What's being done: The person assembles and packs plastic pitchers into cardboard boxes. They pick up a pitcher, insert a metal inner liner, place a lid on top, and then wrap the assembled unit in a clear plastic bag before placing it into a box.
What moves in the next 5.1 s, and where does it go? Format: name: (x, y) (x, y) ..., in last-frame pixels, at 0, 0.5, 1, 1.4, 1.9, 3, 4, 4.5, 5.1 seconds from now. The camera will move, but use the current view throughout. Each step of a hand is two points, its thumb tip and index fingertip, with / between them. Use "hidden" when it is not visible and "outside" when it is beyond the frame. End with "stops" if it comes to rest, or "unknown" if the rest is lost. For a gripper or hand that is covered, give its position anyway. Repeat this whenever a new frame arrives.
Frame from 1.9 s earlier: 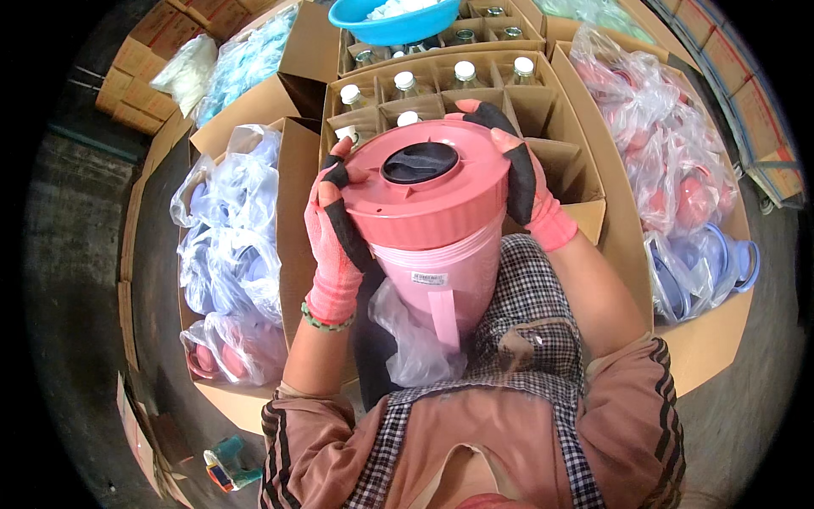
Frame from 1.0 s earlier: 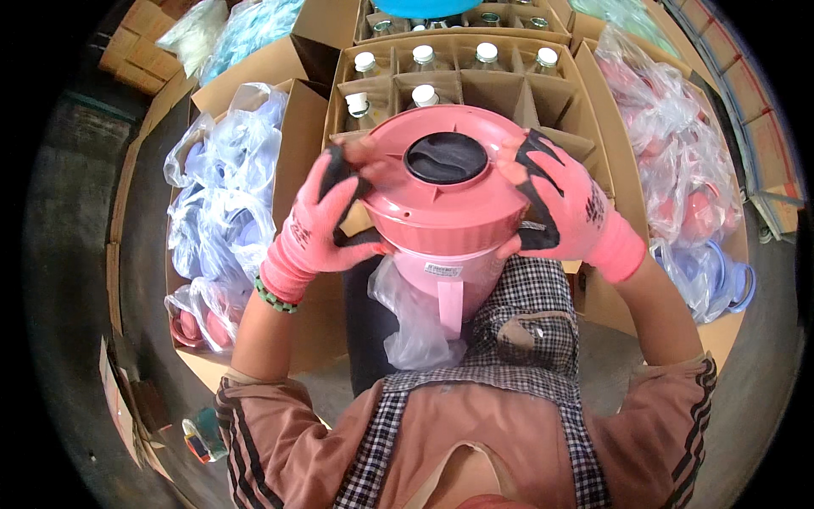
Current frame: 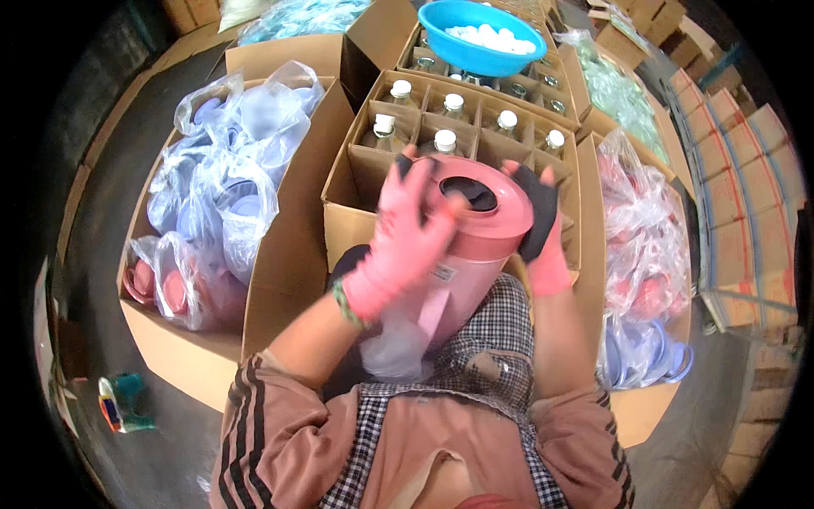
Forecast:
pink plastic pitcher: (448, 274) (444, 262) (460, 279) (437, 303) (435, 299) (442, 300) (460, 295) (454, 297) (471, 295)
pink round lid with black center: (468, 204) (466, 195) (482, 215) (483, 262) (479, 264) (487, 275) (499, 248) (480, 252) (474, 247)
clear plastic bag: (394, 346) (394, 346) (394, 346) (394, 346) (394, 346) (394, 346) (369, 323) (235, 186) (535, 155)
left hand: (433, 184)/(428, 151) (410, 160)/(419, 153) (448, 196)/(432, 159) (429, 196)/(463, 206) (443, 203)/(475, 213) (462, 208)/(480, 224) (304, 279)/(309, 280) (170, 272)/(146, 237) (381, 272)/(352, 167)
right hand: (552, 180)/(524, 175) (545, 193)/(526, 183) (545, 177)/(522, 177) (508, 269)/(499, 248) (504, 285)/(493, 276) (515, 284)/(504, 280) (454, 345)/(436, 354) (451, 376)/(450, 371) (508, 293)/(524, 239)

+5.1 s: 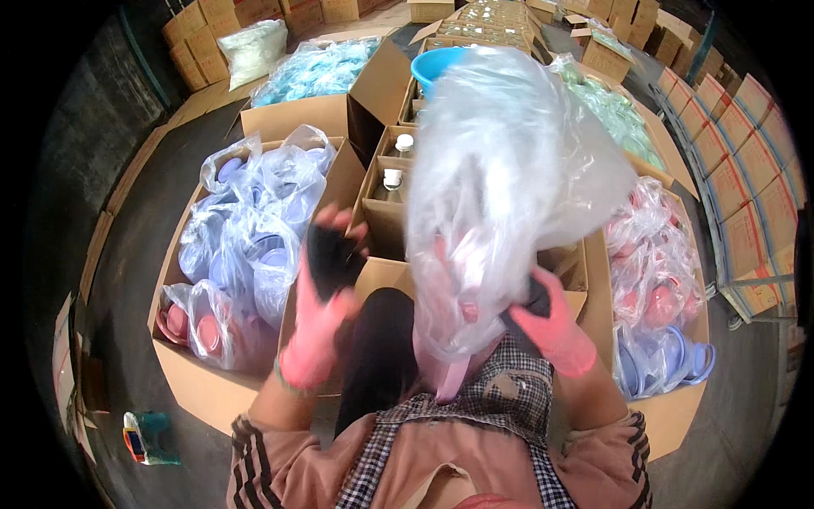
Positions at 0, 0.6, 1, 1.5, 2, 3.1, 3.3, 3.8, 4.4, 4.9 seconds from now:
pink plastic pitcher: (464, 312) (464, 312) (471, 325) (440, 293) (405, 274) (279, 233) (147, 307) (149, 388) (195, 362) (186, 350)
pink round lid with black center: (478, 282) (474, 280) (476, 288) (474, 234) (458, 148) hidden hidden hidden hidden hidden
clear plastic bag: (496, 191) (485, 194) (472, 260) (453, 237) (459, 242) (422, 244) (208, 254) (169, 346) (223, 335) (190, 361)
left hand: (384, 298)/(358, 221) (405, 228)/(405, 220) (413, 391)/(423, 380) (449, 336)/(455, 332) (387, 326)/(370, 290) (297, 303)/(297, 252) (113, 439)/(87, 370) unknown
right hand: (497, 310)/(505, 262) (526, 264)/(532, 254) (521, 330)/(512, 310) (509, 321)/(508, 299) (477, 374)/(490, 333) (438, 154)/(434, 123) (233, 195)/(229, 162) (161, 325)/(143, 300) (241, 320)/(238, 289) (244, 345)/(241, 291)

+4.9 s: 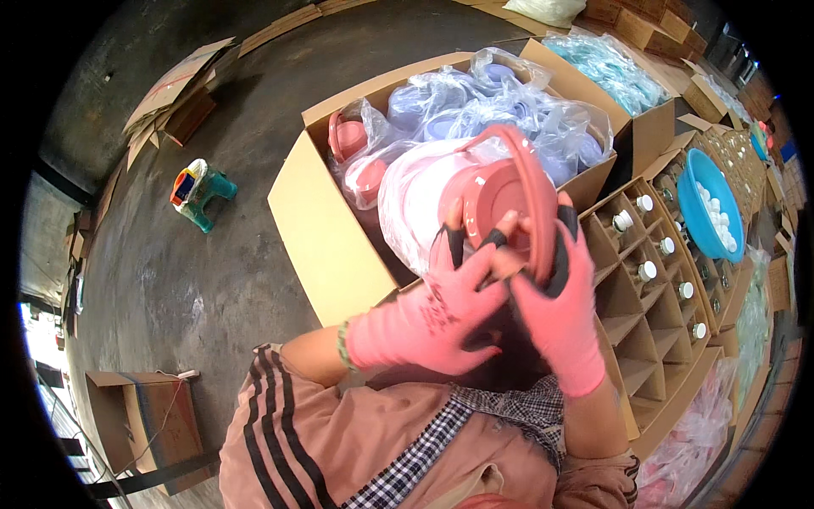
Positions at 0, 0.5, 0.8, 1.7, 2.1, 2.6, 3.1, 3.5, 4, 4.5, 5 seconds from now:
pink plastic pitcher: (458, 204) (479, 185) (475, 180) (504, 185) (412, 226) (419, 235) stops
clear plastic bag: (413, 204) (449, 217) (448, 213) (476, 218) (410, 235) (438, 225) hidden hidden hidden hidden hidden
purple plastic pitcher: hidden hidden hidden hidden (478, 188) (478, 188) (485, 192) (581, 200) (696, 328) (652, 460) (564, 318)
clear plastic bag: hidden hidden hidden hidden (491, 185) (491, 185) (500, 184) (613, 158) (742, 320) (754, 437) (634, 296)
bagged pink pitcher: (369, 181) (374, 179) (379, 181) (383, 173) (384, 179) (380, 179) (391, 179) stops
left hand: (483, 338)/(519, 281) (408, 200)/(414, 174) (406, 191)/(407, 178) (372, 176)/(364, 157) (373, 169)/(364, 155) (400, 211)/(392, 173) (499, 188)/(494, 183) (613, 39)/(624, 61) unknown
right hand: (508, 257)/(545, 212) (629, 153)/(626, 140) (632, 134)/(620, 119) (654, 164)/(644, 141) (435, 243)/(438, 223) (513, 329)/(520, 292) (589, 413)/(605, 403) (593, 405)/(610, 397) (628, 338)/(691, 280) (649, 392)/(657, 344) (600, 364)/(593, 347)

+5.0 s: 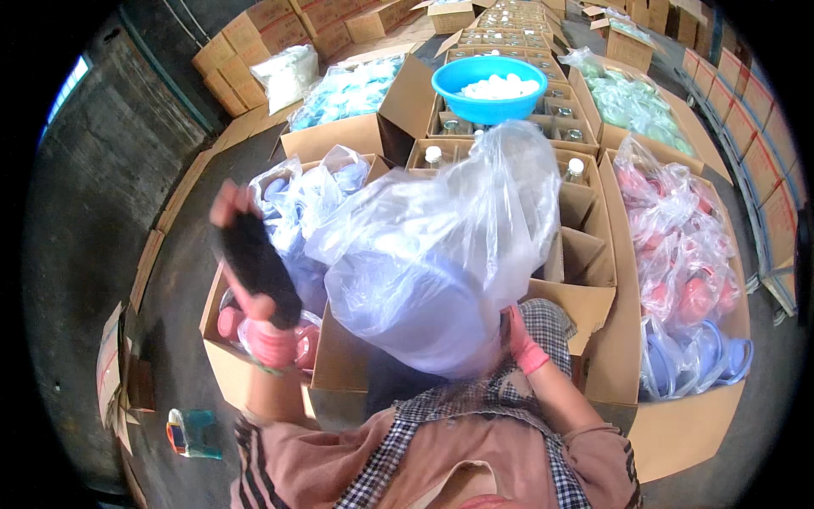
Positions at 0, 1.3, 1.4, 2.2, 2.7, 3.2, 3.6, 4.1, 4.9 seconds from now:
purple plastic pitcher: (413, 305) (465, 332) (468, 333) (530, 332) (533, 326) (528, 331) (523, 332) (545, 319) (498, 301)
purple round lid with black center: hidden hidden hidden hidden hidden hidden hidden (450, 266) (525, 243)
clear plastic bag: (445, 235) (484, 277) (492, 278) (450, 275) (450, 271) (443, 276) (477, 294) (414, 307) (452, 367)
left hand: (276, 301)/(254, 202) (463, 286)/(481, 280) (473, 287)/(490, 284) (499, 298)/(512, 274) (496, 291)/(503, 271) (507, 309)/(516, 278) (460, 305)/(461, 275) (407, 311)/(413, 301) (428, 316)/(420, 281)
right hand: (501, 296)/(484, 291) (453, 401)/(435, 346) (462, 406)/(444, 351) (624, 381)/(652, 346) (610, 380)/(646, 319) (598, 379)/(626, 332) (558, 348)/(596, 334) (598, 310)/(615, 279) (473, 372)/(478, 360)

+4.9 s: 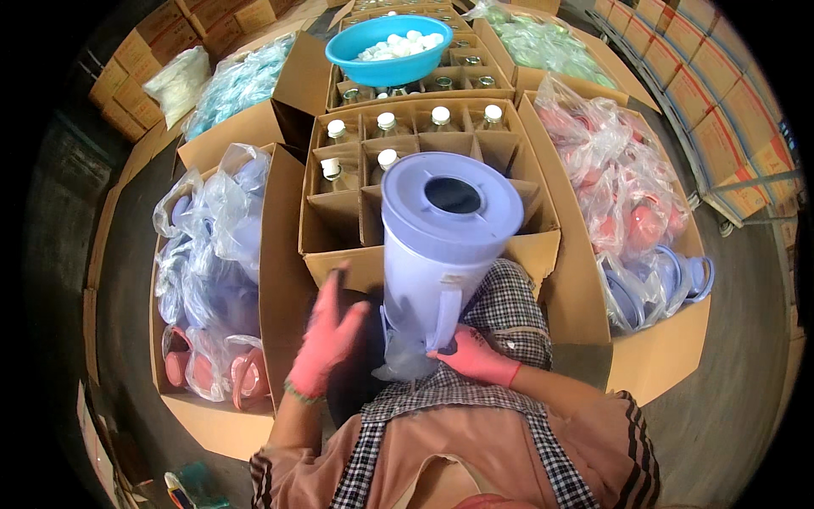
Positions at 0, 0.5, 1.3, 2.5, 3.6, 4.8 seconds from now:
purple plastic pitcher: (435, 270) (441, 303) (406, 294) (422, 290) stops
purple round lid with black center: (452, 204) (450, 231) (393, 225) (379, 151) (301, 179) (235, 224)
shiny metal inner liner: (385, 167) (385, 167) (385, 167) hidden (393, 176) (332, 136)
left hand: (366, 312)/(347, 275) (407, 354)/(384, 315) (326, 214)/(327, 199) (358, 184)/(361, 165) (300, 206)/(294, 198) (311, 165)/(308, 160)
right hand: (431, 354)/(432, 339) (436, 368)/(437, 350) (462, 263)/(470, 231) (392, 196)/(377, 131) (391, 183)/(394, 159) (431, 220)/(441, 159)

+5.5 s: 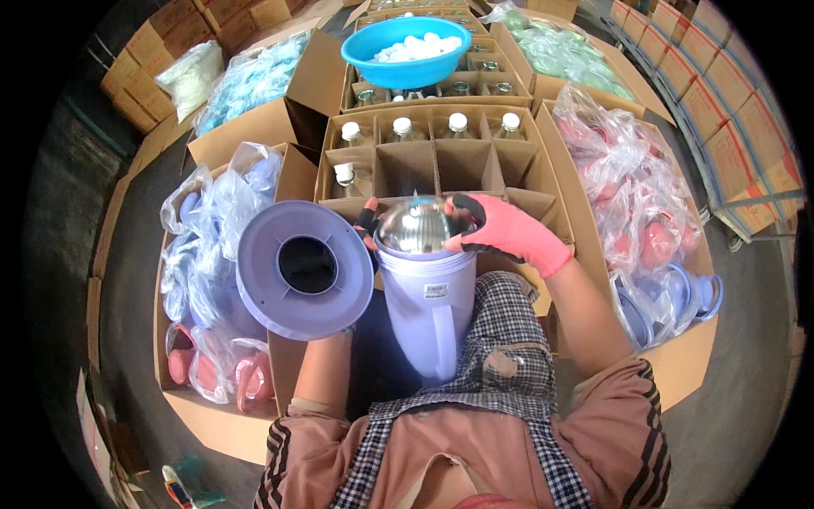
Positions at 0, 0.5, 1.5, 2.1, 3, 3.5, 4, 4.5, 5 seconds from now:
purple round lid with black center: (305, 268) (378, 191) (432, 239) (427, 203) (424, 216) (425, 222) (407, 231) (439, 261) (464, 277)
shiny metal inner liner: (420, 229) (431, 251) hidden hidden hidden hidden hidden hidden hidden
left hand: (326, 243)/(361, 228) (322, 199)/(316, 175) (412, 307)/(384, 212) (394, 276)/(363, 190) (410, 280)/(389, 227) (346, 213)/(350, 191) (353, 210)/(365, 192) (380, 223)/(413, 221) (414, 230)/(448, 236)
right hand: (453, 251)/(448, 211) (466, 141)/(428, 167) (481, 211)/(461, 198) (470, 270)/(487, 187) (478, 245)/(472, 197) (512, 173)/(478, 171) (482, 199)/(464, 190) (472, 249)/(461, 225) (486, 274)/(468, 276)

